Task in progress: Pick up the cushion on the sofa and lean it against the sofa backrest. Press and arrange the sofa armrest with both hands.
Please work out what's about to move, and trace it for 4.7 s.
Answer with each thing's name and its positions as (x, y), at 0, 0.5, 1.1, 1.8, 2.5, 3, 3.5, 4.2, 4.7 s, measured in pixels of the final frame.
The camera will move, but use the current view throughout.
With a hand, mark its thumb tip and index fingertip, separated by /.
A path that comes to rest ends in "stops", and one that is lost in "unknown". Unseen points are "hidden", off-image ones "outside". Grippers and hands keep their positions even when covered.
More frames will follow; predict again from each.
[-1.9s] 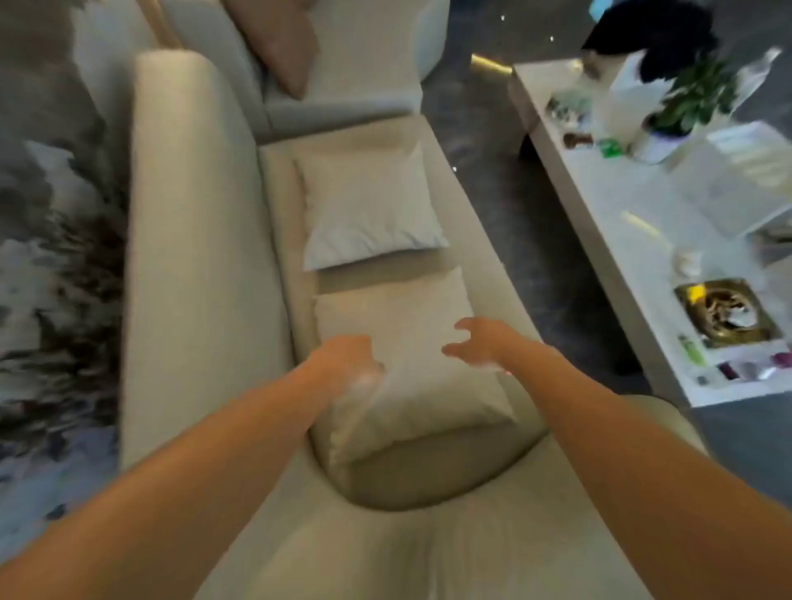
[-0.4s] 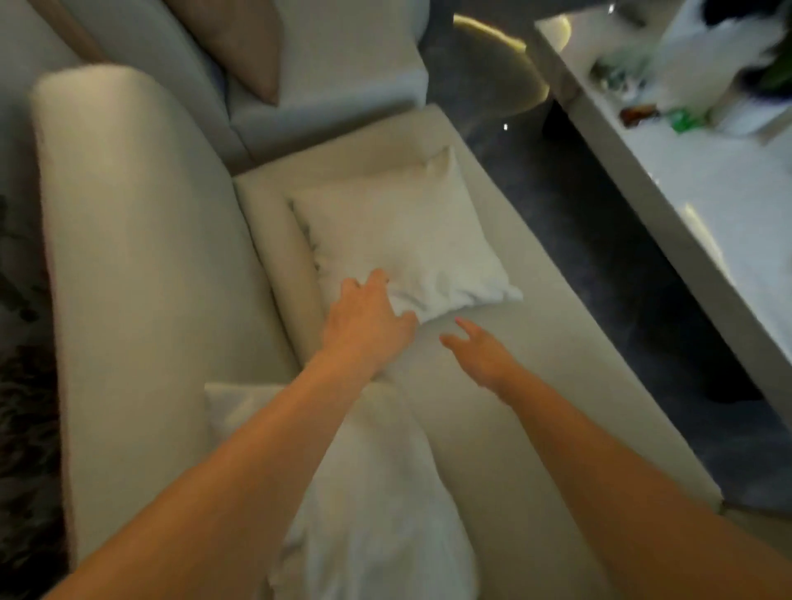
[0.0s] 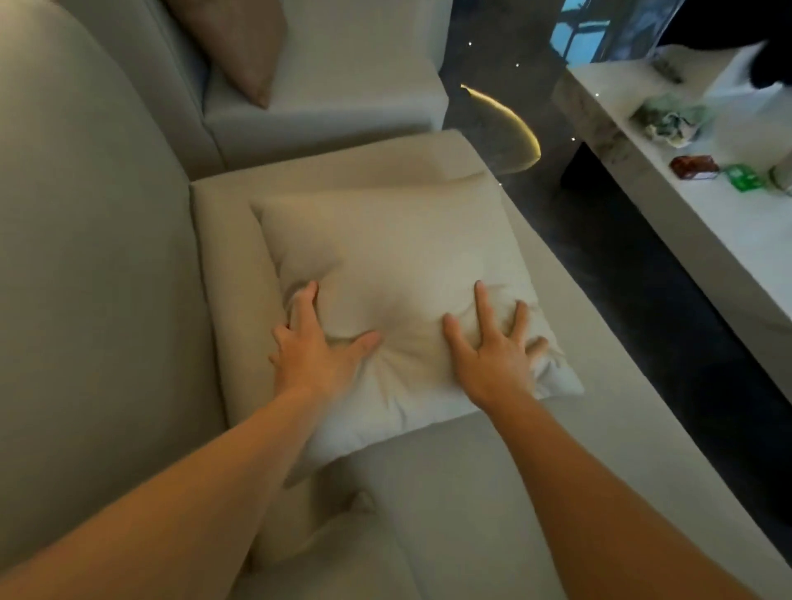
cream square cushion: (402, 303) (370, 260) (103, 185) (126, 203) stops
left hand: (380, 333)/(311, 285) (354, 208)/(316, 144) (47, 274)/(51, 190) unknown
right hand: (445, 319)/(479, 284) (441, 265)/(464, 260) (101, 288)/(155, 268) unknown

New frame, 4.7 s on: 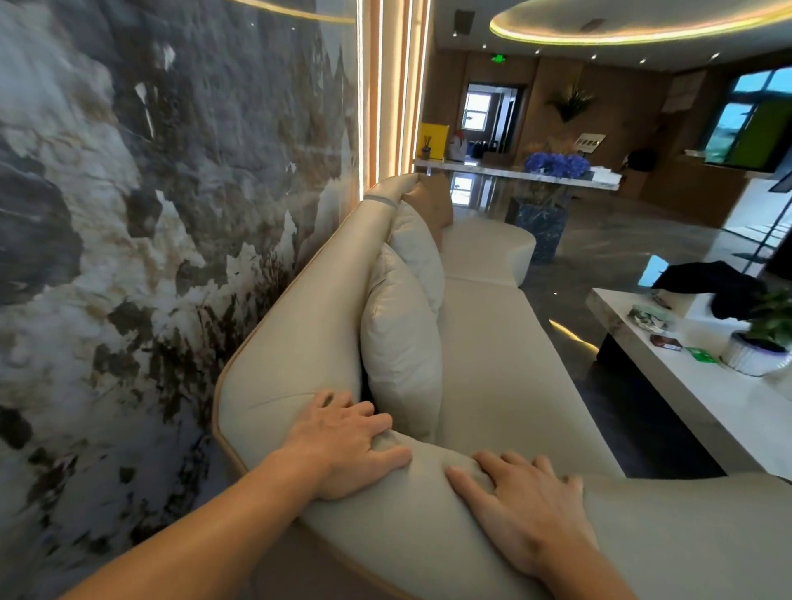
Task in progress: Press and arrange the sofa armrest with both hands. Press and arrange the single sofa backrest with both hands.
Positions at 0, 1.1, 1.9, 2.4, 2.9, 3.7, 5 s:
cream curved sofa: (468, 390) (455, 371) outside stops
left hand: (409, 448)/(388, 441) (392, 412)/(381, 406) unknown
right hand: (454, 461)/(465, 463) (447, 420)/(459, 440) unknown

